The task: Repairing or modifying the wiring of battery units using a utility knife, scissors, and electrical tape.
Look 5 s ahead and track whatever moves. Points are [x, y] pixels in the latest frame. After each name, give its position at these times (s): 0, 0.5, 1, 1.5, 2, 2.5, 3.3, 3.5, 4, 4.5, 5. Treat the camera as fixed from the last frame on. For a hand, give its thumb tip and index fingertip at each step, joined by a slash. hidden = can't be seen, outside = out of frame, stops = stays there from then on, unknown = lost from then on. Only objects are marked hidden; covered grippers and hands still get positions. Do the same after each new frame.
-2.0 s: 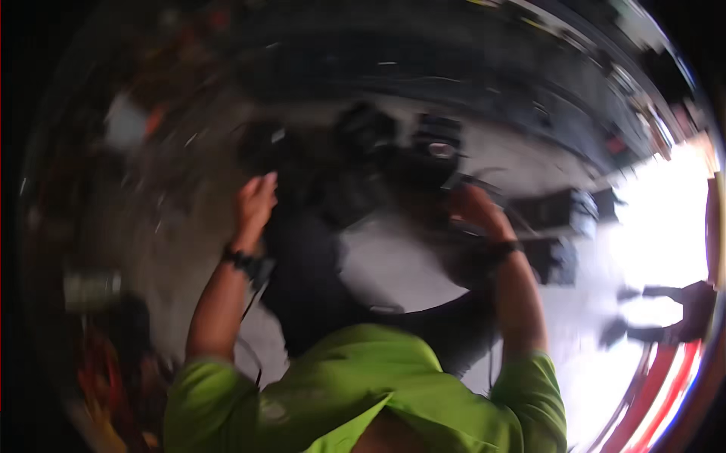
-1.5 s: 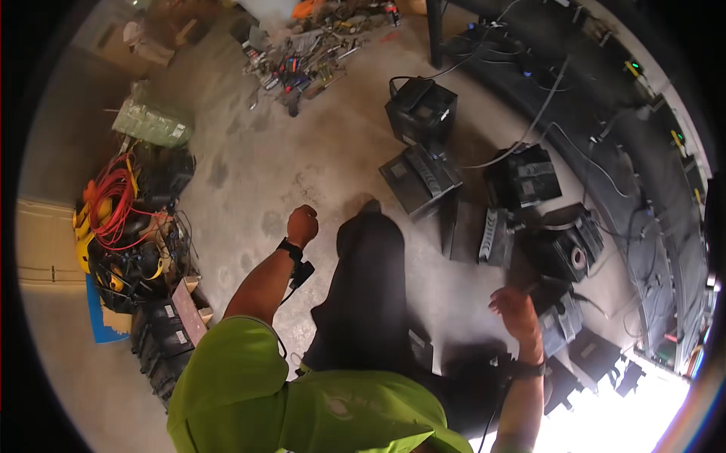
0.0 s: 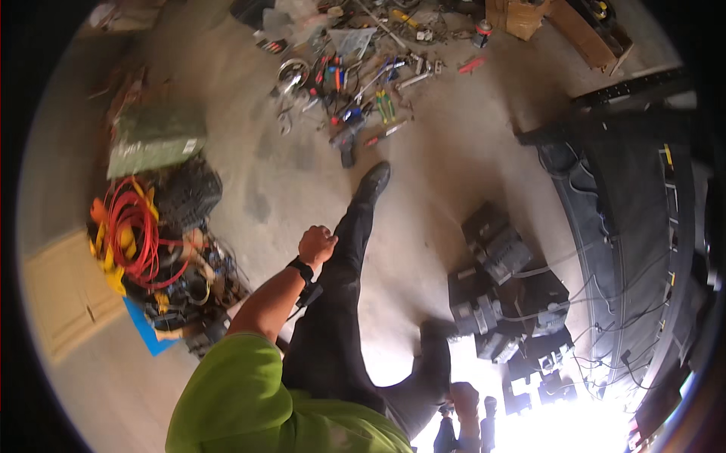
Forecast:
red and black utility knife: [319, 72] [319, 72] [319, 72] [319, 72] [318, 68] [301, 78] [399, 378] [442, 435] outside outside [541, 433]
left hand: [336, 238]/[331, 236] [310, 127]/[305, 120] [325, 127]/[318, 109] [317, 116]/[315, 104] [317, 82]/[315, 77] [304, 85]/[302, 87] [383, 363]/[391, 355] [431, 401]/[443, 387] [440, 439]/[450, 426] [479, 444]/[488, 435] [484, 430]/[486, 422]
right hand: [452, 385]/[451, 386] [404, 314]/[406, 315] [401, 309]/[400, 313] [400, 282]/[398, 287] [413, 264]/[409, 269] [385, 289]/[387, 291] [390, 381]/[380, 375] [427, 435]/[421, 425] outside outside [536, 432]/[533, 428]

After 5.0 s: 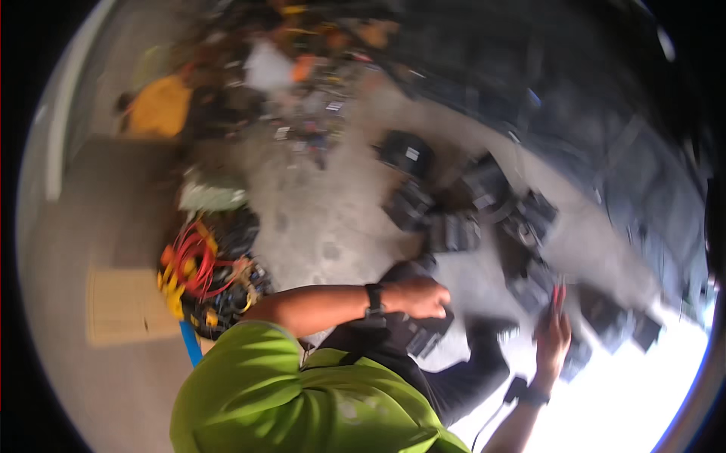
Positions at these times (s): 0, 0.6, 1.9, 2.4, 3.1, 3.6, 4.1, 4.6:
red and black utility knife: [557, 304] [561, 265] [549, 286] [519, 278] [518, 272] [511, 275] [513, 273] [506, 277]
roll of black electrical tape: [526, 234] [526, 234] [520, 237] [500, 255] [514, 259] [511, 255] [512, 250] [507, 243]
black power cable with plug: hidden [529, 225] [515, 227] [495, 246] [509, 248] [504, 245] [504, 243] [501, 235]
left hand: [441, 315]/[443, 303] [497, 276]/[501, 268] [512, 226]/[514, 218] [494, 248]/[497, 242] [504, 242]/[507, 242] [500, 240]/[504, 240] [500, 240]/[505, 242] [499, 231]/[500, 232]
right hand: [556, 313]/[550, 312] [565, 279]/[559, 275] [551, 291]/[552, 282] [511, 275]/[520, 270] [504, 269]/[513, 260] [514, 267]/[514, 258] [519, 268]/[517, 256] [512, 268]/[507, 265]

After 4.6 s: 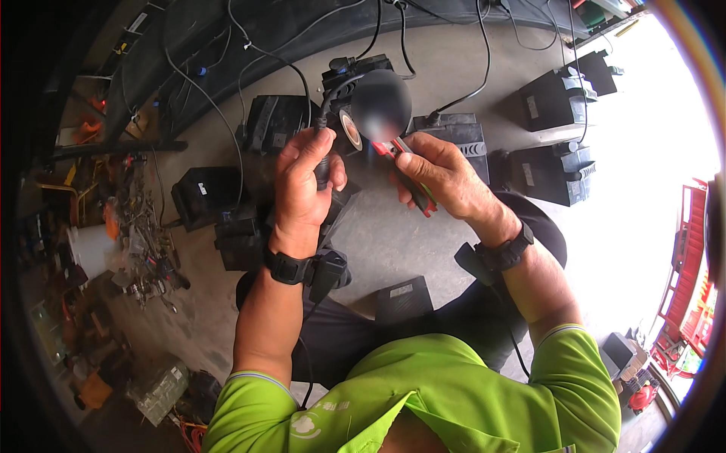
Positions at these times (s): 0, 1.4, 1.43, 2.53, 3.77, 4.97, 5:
red and black utility knife: [405, 172] [399, 184] [397, 184] [401, 174] [424, 158] [425, 160] [419, 152]
black power cable with plug: [321, 128] [326, 121] [328, 121] [359, 121] [337, 111] hidden hidden
left hand: [324, 134]/[329, 134] [331, 128]/[340, 128] [334, 130]/[342, 130] [367, 121]/[372, 129] [350, 111]/[349, 116] [358, 110]/[357, 119] [352, 111]/[352, 120]
right hand: [402, 154]/[394, 163] [410, 170]/[384, 173] [410, 171]/[385, 175] [410, 171]/[390, 156] [425, 140]/[411, 140] [426, 148]/[418, 143] [419, 148]/[414, 145]

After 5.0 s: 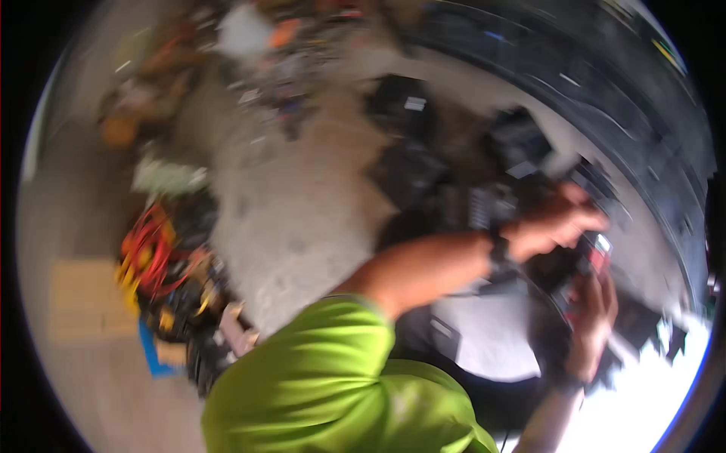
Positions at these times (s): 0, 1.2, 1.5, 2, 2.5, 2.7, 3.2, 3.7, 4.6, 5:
red and black utility knife: [590, 275] [571, 277] [568, 279] [577, 273] [569, 249] [574, 221] [577, 205] [578, 202] [535, 315] [526, 335]
roll of black electrical tape: hidden [618, 236] [622, 240] [613, 248] [599, 211] [591, 200] hidden hidden [569, 207] [541, 209]
black power cable with plug: hidden [588, 213] [588, 217] [583, 214] [575, 189] [574, 183] [569, 185] [564, 203] [533, 197] [517, 219]
left hand: [605, 220]/[594, 220] [584, 234]/[586, 218] [584, 239]/[586, 222] [577, 214]/[577, 217] [573, 192]/[568, 195] [572, 188]/[566, 191] [568, 191]/[561, 195] [563, 213]/[554, 215] [528, 197]/[520, 201] [521, 226]/[513, 225]
right hand: [595, 275]/[589, 267] [595, 275]/[579, 260] [593, 278]/[573, 266] [598, 272]/[584, 260] [568, 256]/[577, 238] [573, 223]/[576, 218] [572, 225]/[587, 209] [577, 240]/[587, 223] [554, 328]/[558, 316] [534, 350]/[535, 337]

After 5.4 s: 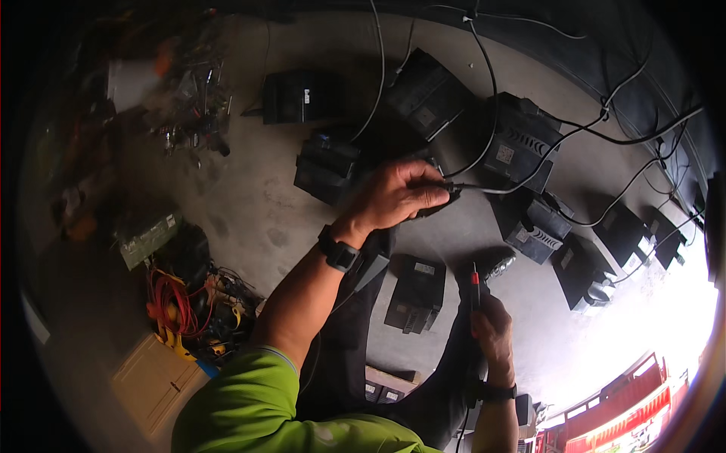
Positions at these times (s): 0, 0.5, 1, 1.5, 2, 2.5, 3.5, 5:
red and black utility knife: [475, 294] [469, 292] [477, 298] [371, 242] [190, 207] [190, 170] [163, 126] [163, 126]
blue-handled scissors: hidden hidden hidden hidden hidden hidden [134, 160] [200, 190]
roll of black electrical tape: [442, 179] [421, 145] [400, 115] [412, 119] stops
black power cable with plug: [447, 188] [412, 121] [387, 117] hidden hidden hidden hidden hidden
left hand: [442, 194]/[440, 187] [409, 124]/[406, 123] [383, 137]/[366, 120] [318, 369]/[314, 365] [254, 355]/[258, 350] [269, 373]/[273, 370] [155, 299]/[160, 297] [171, 211]/[177, 211]
right hand: [476, 315]/[478, 298] [470, 309]/[471, 293] [469, 319]/[469, 298] [319, 351]/[315, 314] [134, 294]/[131, 272] [130, 228]/[137, 216] [132, 147]/[138, 138] [190, 193]/[193, 188]

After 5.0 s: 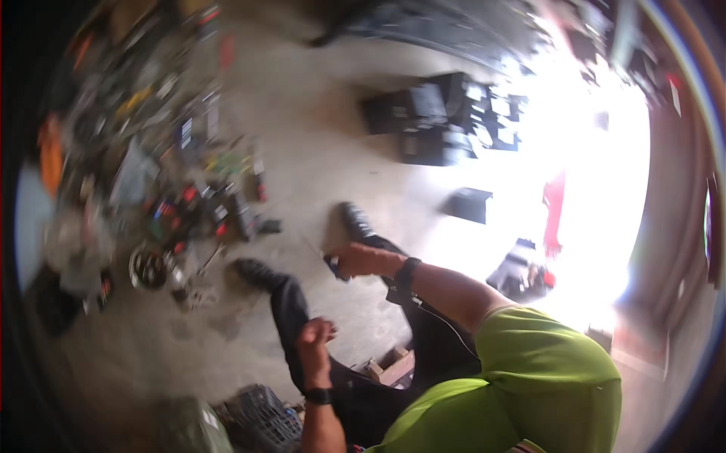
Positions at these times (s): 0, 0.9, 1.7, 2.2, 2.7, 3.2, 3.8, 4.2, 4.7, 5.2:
blue-handled scissors: [330, 262] [539, 250] [556, 184] [536, 131] [530, 132] [555, 140] [541, 140] [536, 141] [542, 138] [533, 145]
roll of black electrical tape: [494, 105] [494, 105] [494, 105] [494, 105] [518, 106] [555, 149] [551, 145] [546, 148] [549, 149] [541, 151]
black power cable with plug: hidden hidden hidden [483, 96] [511, 103] [551, 144] [546, 144] [541, 146] [545, 146] [536, 151]
left hand: [327, 322]/[326, 317] [435, 328]/[427, 329] [537, 185]/[531, 185] [483, 104]/[481, 94] [508, 105]/[506, 99] [547, 145]/[548, 137] [542, 147]/[541, 142] [538, 150]/[536, 144] [541, 150]/[539, 143] [533, 153]/[530, 150]
right hand: [341, 266]/[330, 263] [545, 261]/[542, 250] [563, 192]/[558, 187] [542, 138]/[533, 131] [534, 142]/[526, 132] [552, 151]/[552, 136] [540, 148]/[547, 137] [537, 149]/[541, 137] [541, 150]/[543, 137] [537, 152]/[538, 142]

